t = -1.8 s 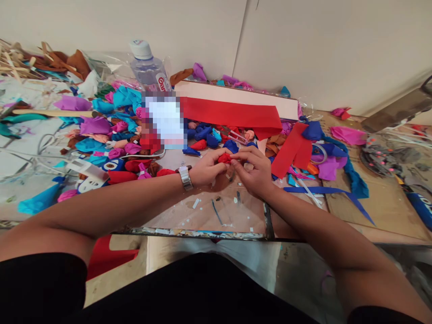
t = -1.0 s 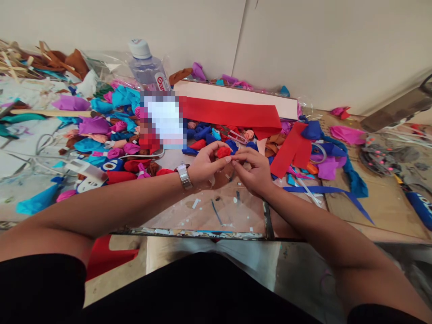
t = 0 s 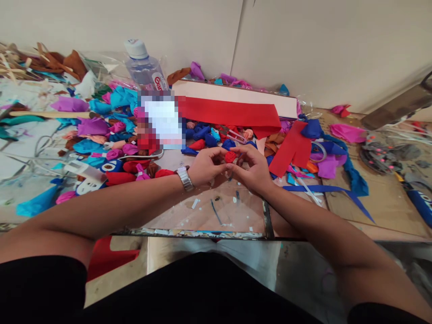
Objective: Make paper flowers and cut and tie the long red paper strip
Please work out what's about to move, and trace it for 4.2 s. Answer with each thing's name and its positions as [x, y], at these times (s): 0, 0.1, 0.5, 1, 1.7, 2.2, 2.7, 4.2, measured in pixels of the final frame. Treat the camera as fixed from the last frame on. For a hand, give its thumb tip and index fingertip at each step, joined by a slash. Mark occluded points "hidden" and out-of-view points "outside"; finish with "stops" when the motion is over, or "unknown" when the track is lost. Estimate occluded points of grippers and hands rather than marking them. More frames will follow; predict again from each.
red paper flower: [230, 157] [231, 157] [232, 157] [238, 153] stops
left hand: [236, 167]/[230, 160] [237, 167]/[231, 160] [237, 167]/[232, 160] [235, 154]/[230, 152] stops
right hand: [226, 167]/[230, 151] [228, 165]/[230, 151] [227, 166]/[229, 150] [233, 160]/[235, 147] [233, 160]/[234, 148] [231, 159]/[234, 150] [234, 157]/[235, 149] [232, 160]/[235, 150]

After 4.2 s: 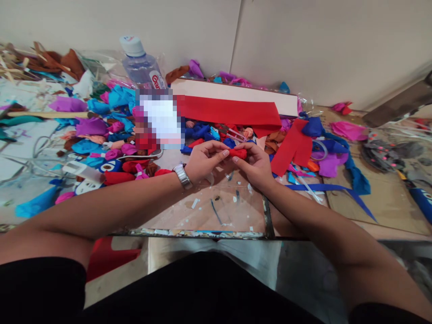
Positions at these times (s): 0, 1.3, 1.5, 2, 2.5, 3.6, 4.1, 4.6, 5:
red paper flower: [238, 154] [237, 154] [237, 154] [237, 154] [237, 152] [240, 155] [242, 154] [244, 148] [217, 139]
left hand: [233, 151]/[227, 151] [234, 157]/[228, 149] [232, 156]/[227, 150] [233, 157]/[230, 151] [236, 156]/[231, 153] [237, 160]/[232, 166] [236, 158]/[232, 166] [232, 156]/[229, 161] [252, 203]/[242, 205]
right hand: [231, 159]/[235, 149] [231, 158]/[233, 148] [230, 159]/[233, 147] [230, 159]/[234, 147] [231, 158]/[234, 146] [229, 162]/[232, 151] [230, 156]/[234, 154] [232, 149]/[237, 147] [204, 144]/[211, 142]

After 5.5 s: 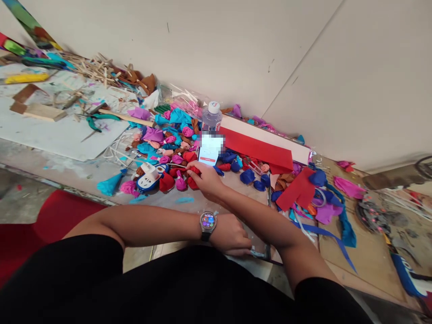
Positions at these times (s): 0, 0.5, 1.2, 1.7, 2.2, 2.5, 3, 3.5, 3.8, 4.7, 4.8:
red paper flower: [194, 170] [188, 170] [184, 174] stops
long red paper strip: [257, 149] [257, 149] [257, 149] [257, 149] [271, 137] [271, 156] [271, 196] [263, 197] [268, 184] [250, 170] [241, 182]
left hand: [250, 255]/[244, 247] [244, 257]/[238, 248] [242, 260]/[238, 249] [244, 252]/[234, 242] [248, 231]/[246, 230] [249, 206]/[252, 197] [253, 198]/[253, 188] [250, 191]/[256, 191] [257, 192]/[253, 185] [249, 177]/[245, 166] [245, 173]/[241, 158]
right hand: [189, 171]/[187, 171] [185, 175]/[183, 173] [216, 170]/[215, 171] [255, 162]/[254, 159] [285, 150]/[287, 135] unknown

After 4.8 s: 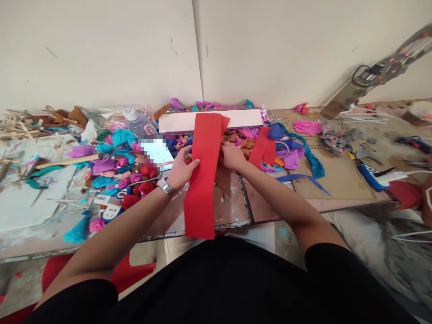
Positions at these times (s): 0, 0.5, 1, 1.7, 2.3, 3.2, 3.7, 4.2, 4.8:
long red paper strip: [205, 169] [205, 168] [211, 166] [216, 151] [214, 150] [213, 148] stops
pink thread snips: hidden hidden [237, 141] [243, 136] [247, 183] [231, 225] [231, 222] [232, 220] [233, 218]
left hand: [200, 160]/[194, 147] [199, 164]/[203, 151] [200, 161]/[200, 144] [203, 150]/[200, 135] [214, 208]/[217, 187] [212, 197]/[216, 193] [215, 207]/[220, 196] [212, 201]/[215, 196] [210, 201]/[214, 195]
right hand: [219, 155]/[216, 153] [222, 147]/[218, 145] [231, 140]/[232, 140] [234, 137]/[241, 135] [246, 181]/[246, 177] [231, 223]/[234, 221] [231, 217]/[233, 216] [230, 217]/[230, 210] [232, 213]/[229, 209]

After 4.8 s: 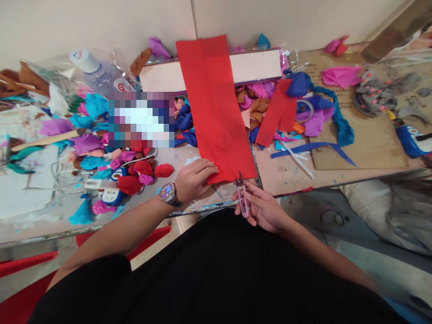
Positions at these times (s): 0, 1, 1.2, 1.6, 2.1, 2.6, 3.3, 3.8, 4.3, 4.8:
left hand: [216, 179]/[220, 172] [220, 183]/[221, 175] [221, 186]/[222, 175] [221, 185]/[221, 175] [221, 183]/[221, 175] [219, 182]/[221, 175] [219, 183]/[221, 175] [216, 182]/[219, 173] [219, 187]/[220, 176] [220, 189]/[221, 177]
right hand: [242, 193]/[238, 186] [238, 192]/[231, 191] [238, 189]/[231, 191] [237, 187]/[230, 190] [238, 188]/[234, 195] [238, 188]/[234, 195] [238, 186]/[231, 193] [239, 182]/[231, 193] stops

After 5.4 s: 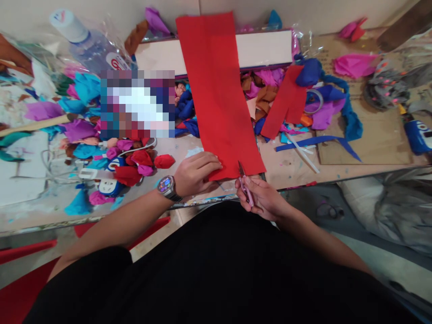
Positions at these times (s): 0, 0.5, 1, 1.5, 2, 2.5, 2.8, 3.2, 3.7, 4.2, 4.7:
left hand: [223, 182]/[225, 169] [221, 179]/[224, 169] [221, 180]/[224, 171] [220, 176]/[224, 170] [222, 175]/[224, 163] [217, 168]/[221, 164] [220, 171]/[221, 164] [220, 170]/[221, 164] [220, 171]/[222, 164] stops

